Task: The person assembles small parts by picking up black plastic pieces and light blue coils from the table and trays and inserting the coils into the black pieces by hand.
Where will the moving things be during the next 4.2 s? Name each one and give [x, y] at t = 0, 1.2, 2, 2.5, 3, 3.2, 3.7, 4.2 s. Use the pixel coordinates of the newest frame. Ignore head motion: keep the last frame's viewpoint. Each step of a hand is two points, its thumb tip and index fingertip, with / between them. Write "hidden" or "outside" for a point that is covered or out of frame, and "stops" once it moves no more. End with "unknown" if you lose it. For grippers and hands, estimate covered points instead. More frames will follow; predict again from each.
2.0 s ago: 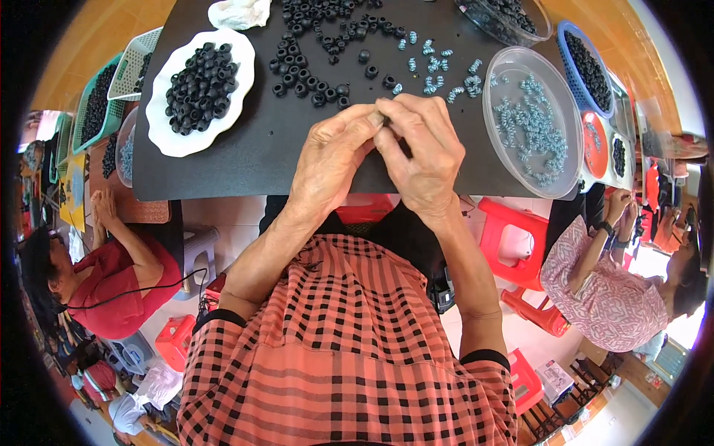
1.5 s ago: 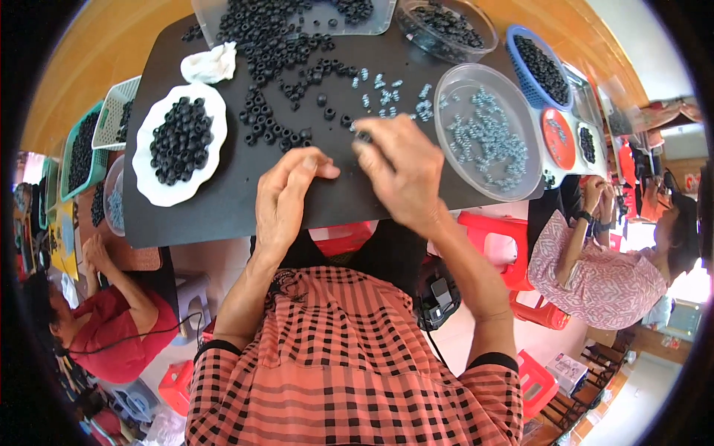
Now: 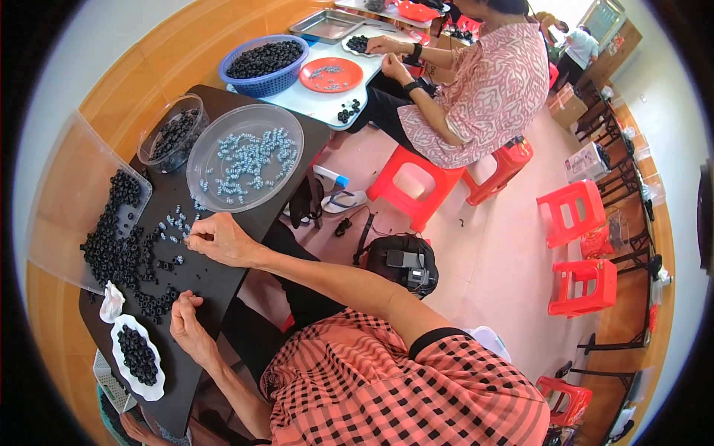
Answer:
left hand: [181, 298]/[197, 305] [183, 294]/[196, 302] [188, 291]/[196, 293] [197, 294]/[206, 301] [203, 297]/[209, 304] [204, 298]/[210, 306] [202, 297]/[209, 306] [174, 299]/[175, 292]
right hand: [192, 240]/[201, 244] [192, 240]/[200, 242] [199, 238]/[202, 239] [207, 252]/[207, 252] [157, 219]/[151, 218] [155, 235]/[151, 234] [166, 247]/[160, 246] [169, 280]/[155, 278]

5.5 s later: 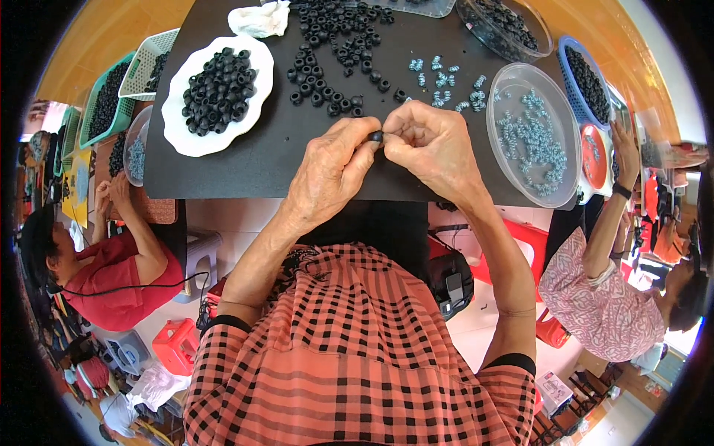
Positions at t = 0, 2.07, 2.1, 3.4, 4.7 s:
black plastic bead: [375, 136] [355, 136] [356, 136] [358, 139] [355, 133]
left hand: [370, 143]/[374, 126] [351, 146]/[356, 135] [352, 146]/[357, 135] [352, 149]/[357, 138] [350, 141]/[357, 134]
right hand: [388, 142]/[390, 137] [437, 71]/[427, 58] [433, 74]/[423, 62] [407, 57]/[405, 50] [489, 70]/[486, 58]

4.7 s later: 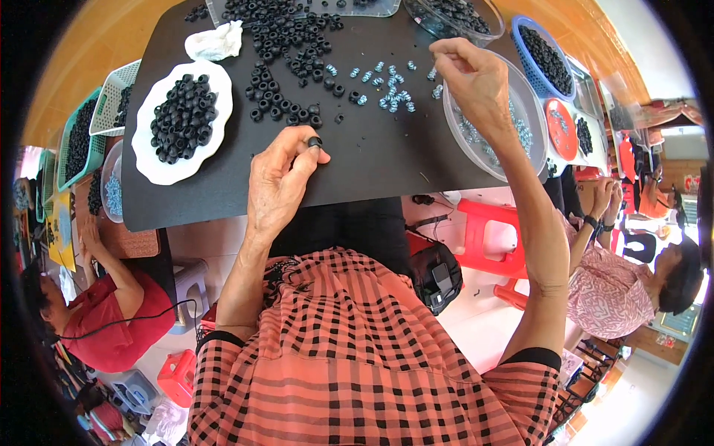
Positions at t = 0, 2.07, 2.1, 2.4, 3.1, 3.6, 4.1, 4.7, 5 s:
black plastic bead: [315, 142] [306, 140] [307, 140] [308, 138] [306, 137] [302, 139] [304, 145] [351, 139] [365, 139]
left hand: [311, 150]/[317, 142] [304, 145]/[310, 137] [305, 145]/[310, 136] [306, 143]/[313, 135] [306, 143]/[311, 136] [302, 142]/[308, 135] [301, 150]/[309, 141] [348, 141]/[356, 134] [362, 143]/[369, 137]
right hand: [438, 60]/[434, 49] [314, 302]/[320, 300] [315, 302]/[323, 298] [307, 312]/[309, 304] [308, 307]/[310, 304] [327, 287]/[348, 288] [386, 202]/[387, 206] [384, 166]/[385, 164] [416, 182]/[420, 177]

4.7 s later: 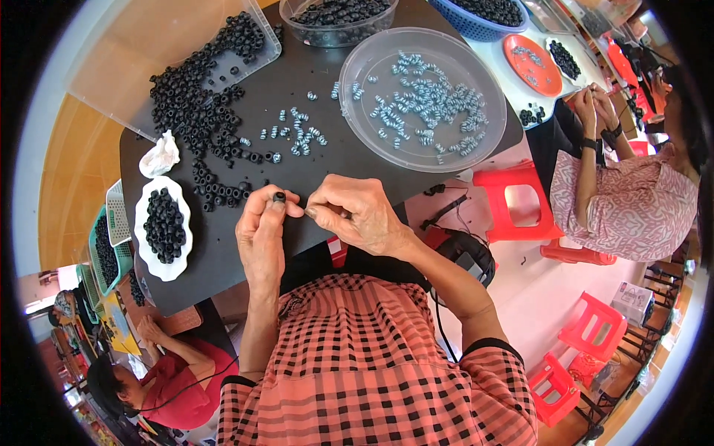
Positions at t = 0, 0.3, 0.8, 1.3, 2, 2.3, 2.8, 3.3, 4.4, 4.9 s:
black plastic bead: [279, 197] [294, 190] [301, 194] [303, 191] [326, 185] [334, 181] [338, 178] [341, 174] hidden [286, 169]
light blue coil: hidden hidden hidden [375, 127] [330, 182] [333, 180] [338, 177] [343, 173] hidden hidden
left hand: [276, 202]/[282, 190] [292, 195]/[298, 186] [301, 199]/[305, 190] [303, 196]/[309, 187] [320, 191]/[333, 178] [331, 189]/[340, 175] [332, 183]/[344, 170] [335, 183]/[346, 171] [281, 179]/[279, 158] [282, 181]/[281, 159]
right hand: [314, 210]/[315, 207] [336, 219]/[336, 214] [411, 136]/[404, 127] [378, 128]/[369, 120] [334, 183]/[330, 173] [343, 175]/[335, 169] [348, 176]/[341, 170] [351, 176]/[341, 167] [320, 177]/[310, 167] [299, 169]/[294, 161]

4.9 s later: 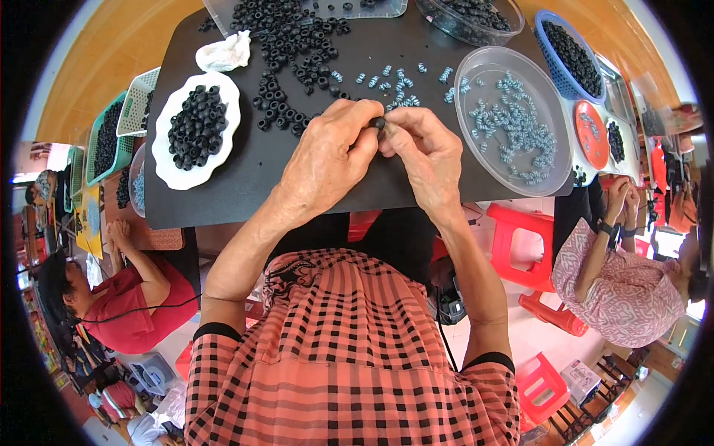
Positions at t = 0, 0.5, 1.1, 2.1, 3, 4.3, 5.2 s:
black plastic bead: [378, 123] [370, 135] [360, 149] [349, 148] [355, 149] [357, 149] [331, 153]
left hand: [369, 132]/[379, 111] [365, 134]/[377, 116] [355, 160]/[361, 149] [343, 156]/[350, 146] [349, 154]/[358, 143] [354, 155]/[360, 149] [327, 161]/[335, 152]
right hand: [392, 129]/[387, 119] [415, 141]/[408, 128] [397, 136]/[390, 122] [389, 153]/[383, 138] [391, 148]/[387, 139] [367, 157]/[361, 146] [321, 96]/[314, 93]

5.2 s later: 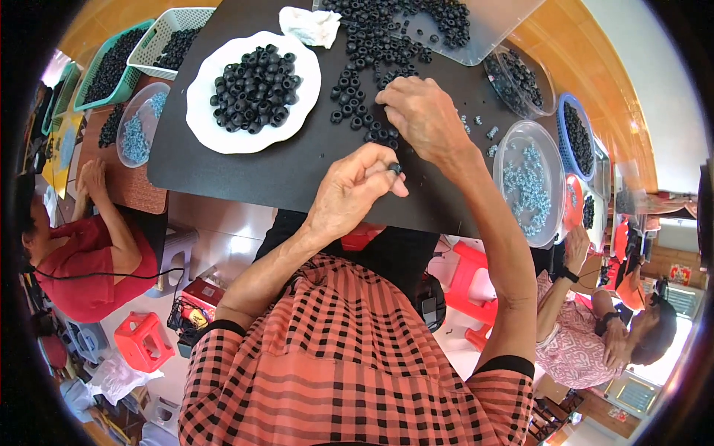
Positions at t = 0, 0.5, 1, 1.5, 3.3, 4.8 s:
black plastic bead: [394, 168] [389, 162] [400, 169] [406, 169] [407, 182] hidden
left hand: [389, 175]/[397, 168] [383, 166]/[392, 158] [391, 169]/[403, 166] [398, 170]/[407, 169] [377, 163]/[387, 168] [403, 197]/[405, 188]
right hand: [392, 110]/[387, 104] [408, 126]/[403, 116] [413, 165]/[409, 153] [420, 173]/[419, 164] [398, 189]/[410, 175] [402, 48]/[395, 41]

